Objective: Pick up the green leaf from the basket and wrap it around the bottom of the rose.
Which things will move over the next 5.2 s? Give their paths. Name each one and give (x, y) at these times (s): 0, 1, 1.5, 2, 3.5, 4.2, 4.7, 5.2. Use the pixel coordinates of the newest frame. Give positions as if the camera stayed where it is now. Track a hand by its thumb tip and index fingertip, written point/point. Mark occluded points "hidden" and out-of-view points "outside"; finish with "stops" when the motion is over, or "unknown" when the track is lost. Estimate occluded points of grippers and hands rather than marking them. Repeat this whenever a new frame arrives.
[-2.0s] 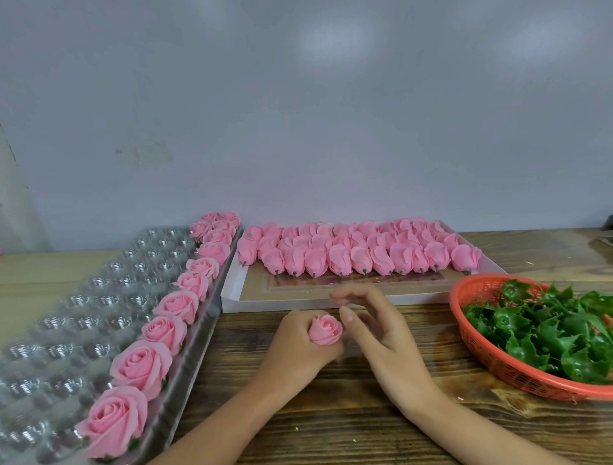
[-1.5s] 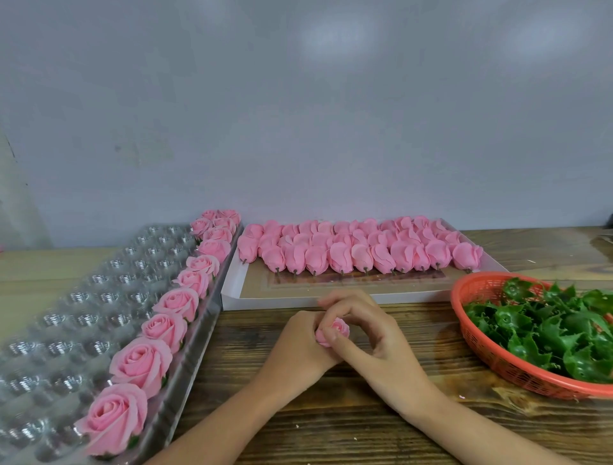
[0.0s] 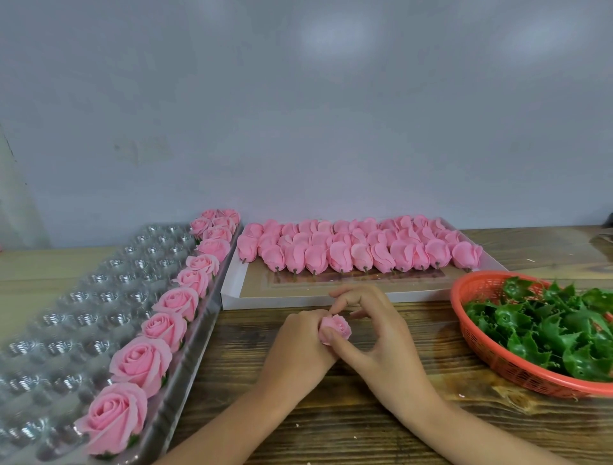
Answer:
pink rose with green base: (334, 330) (334, 330) (322, 319) (334, 335) (333, 333) (341, 339) (328, 327) (319, 322)
left hand: (347, 333)/(347, 347) (352, 331)/(349, 349) (342, 329)/(346, 339) (363, 341)/(368, 334) (361, 340)/(362, 340) (356, 335)/(360, 344) (356, 336)/(370, 337) (347, 336)/(344, 306)
right hand: (323, 331)/(331, 319) (328, 335)/(325, 335) (313, 333)/(319, 338) (315, 337)/(315, 334) (325, 322)/(322, 328) (329, 332)/(318, 316) (308, 344)/(313, 304) (324, 330)/(308, 295)

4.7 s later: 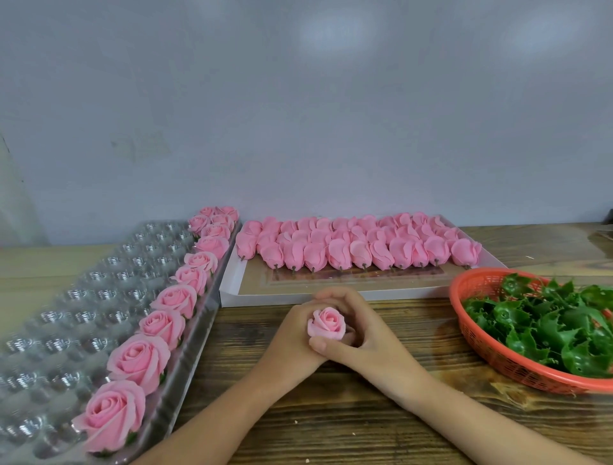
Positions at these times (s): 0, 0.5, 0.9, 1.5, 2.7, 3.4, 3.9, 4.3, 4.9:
left hand: (355, 333)/(369, 333) (345, 333)/(342, 303) (360, 341)/(365, 342) (367, 333)/(364, 315) (364, 334)/(370, 329) (364, 336)/(365, 325) (361, 342)/(361, 337) (365, 337)/(368, 324) (361, 340)/(362, 336)
right hand: (306, 341)/(312, 301) (323, 327)/(306, 292) (324, 324)/(316, 327) (319, 328)/(325, 306) (323, 323)/(326, 311) (319, 322)/(316, 313) (326, 320)/(317, 317) (317, 327)/(318, 315) (320, 333)/(322, 328)

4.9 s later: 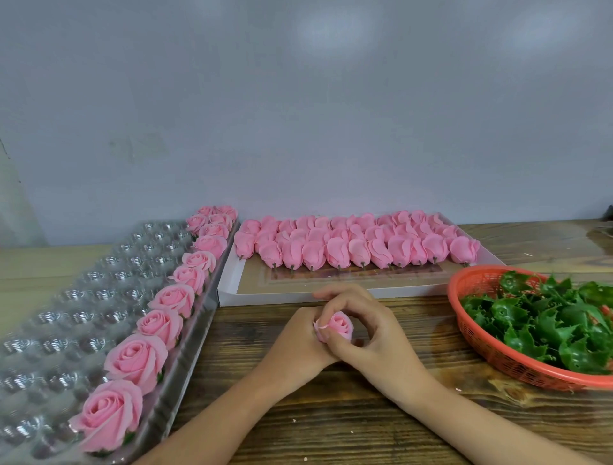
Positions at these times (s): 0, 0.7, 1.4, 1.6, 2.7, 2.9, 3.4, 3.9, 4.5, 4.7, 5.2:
pink rose with green base: (334, 327) (335, 328) (332, 327) (329, 325) (329, 326) (324, 321) (318, 320) (316, 316) (318, 316) (321, 318) (322, 320)
left hand: (359, 338)/(360, 335) (355, 335)/(357, 338) (366, 336)/(364, 332) (343, 344)/(343, 323) (336, 346)/(336, 318) unknown
right hand: (318, 331)/(320, 327) (321, 329)/(320, 332) (310, 331)/(306, 324) (309, 339)/(306, 305) (307, 342)/(306, 320) (310, 336)/(310, 292) (314, 325)/(298, 286) (313, 326)/(299, 289) (306, 343)/(305, 279) (308, 335)/(302, 284) (304, 350)/(298, 292)

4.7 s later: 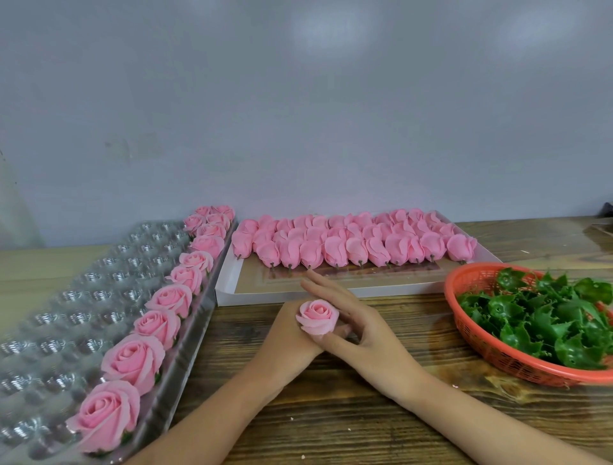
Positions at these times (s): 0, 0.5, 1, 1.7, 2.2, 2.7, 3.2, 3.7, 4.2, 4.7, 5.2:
pink rose with green base: (318, 316) (320, 319) (322, 321) (316, 317) (332, 324) (320, 320) (322, 317) (327, 323) (313, 312) (316, 312) (322, 319)
right hand: (305, 333)/(300, 283) (301, 349)/(295, 290) (306, 338)/(297, 297) (308, 330)/(297, 292) (324, 321)/(305, 323) (313, 322)/(300, 304) (303, 331)/(302, 297) (303, 334)/(303, 312) (317, 312)/(305, 281) (301, 326)/(301, 283) (307, 320)/(311, 311)

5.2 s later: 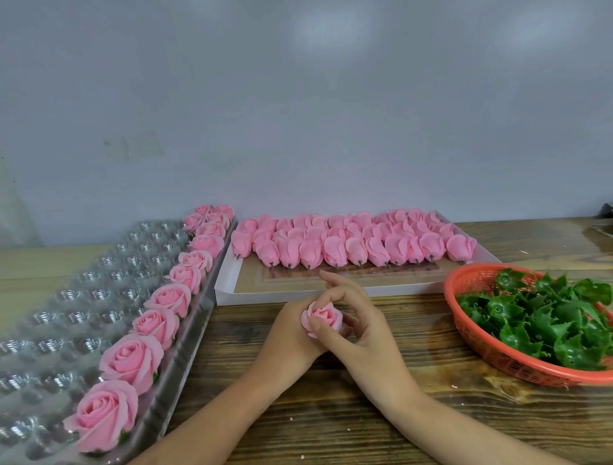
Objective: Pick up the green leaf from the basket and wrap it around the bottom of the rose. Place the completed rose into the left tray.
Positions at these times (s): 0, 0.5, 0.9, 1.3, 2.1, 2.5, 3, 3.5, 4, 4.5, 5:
pink rose with green base: (322, 319) (324, 320) (324, 321) (324, 320) (326, 323) (326, 322) (249, 204) (180, 201) (184, 224) (189, 226) (189, 227)
left hand: (348, 325)/(349, 330) (352, 325)/(354, 326) (351, 324)/(354, 324) (352, 325)/(355, 323) (350, 321)/(351, 325) (351, 324)/(354, 326) (274, 237)/(273, 223) (192, 225)/(177, 220) (187, 245)/(176, 235) (194, 241)/(184, 244) (190, 243)/(180, 239)
right hand: (307, 320)/(310, 311) (306, 322)/(312, 312) (305, 323)/(307, 315) (305, 321)/(309, 313) (300, 334)/(301, 322) (302, 329)/(305, 317) (353, 278)/(337, 270) (353, 284)/(327, 281) (347, 291)/(321, 292) (333, 283)/(318, 299) (337, 293)/(316, 302)

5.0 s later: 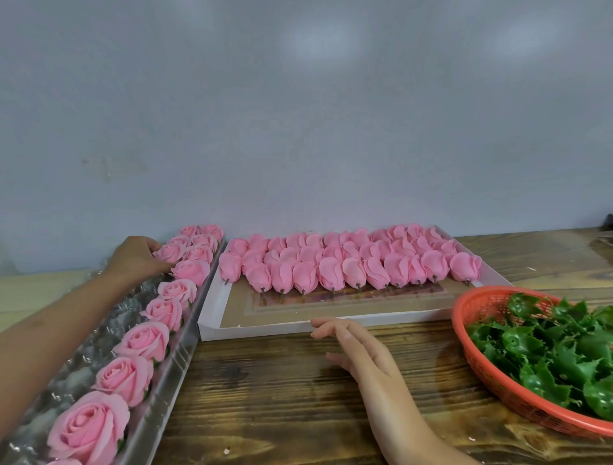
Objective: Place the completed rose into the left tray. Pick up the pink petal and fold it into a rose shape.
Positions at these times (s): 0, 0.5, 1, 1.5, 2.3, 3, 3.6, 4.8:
pink rosebud with loose petals: (305, 276) (305, 276) (305, 276) (307, 276) (296, 256) (313, 331) (319, 345) (324, 345)
left hand: (174, 268)/(162, 265) (174, 267)/(162, 251) (170, 257)/(167, 228) (307, 272)/(305, 260) (290, 259)/(284, 253) (328, 355)/(309, 322) (328, 366)/(316, 338) (307, 347)/(315, 335)
right hand: (334, 330)/(310, 342) (334, 330)/(310, 343) (332, 330)/(309, 344) (328, 333)/(307, 345) (327, 336)/(311, 345) (323, 345)/(307, 336) (309, 357)/(309, 331) (320, 345)/(313, 322)

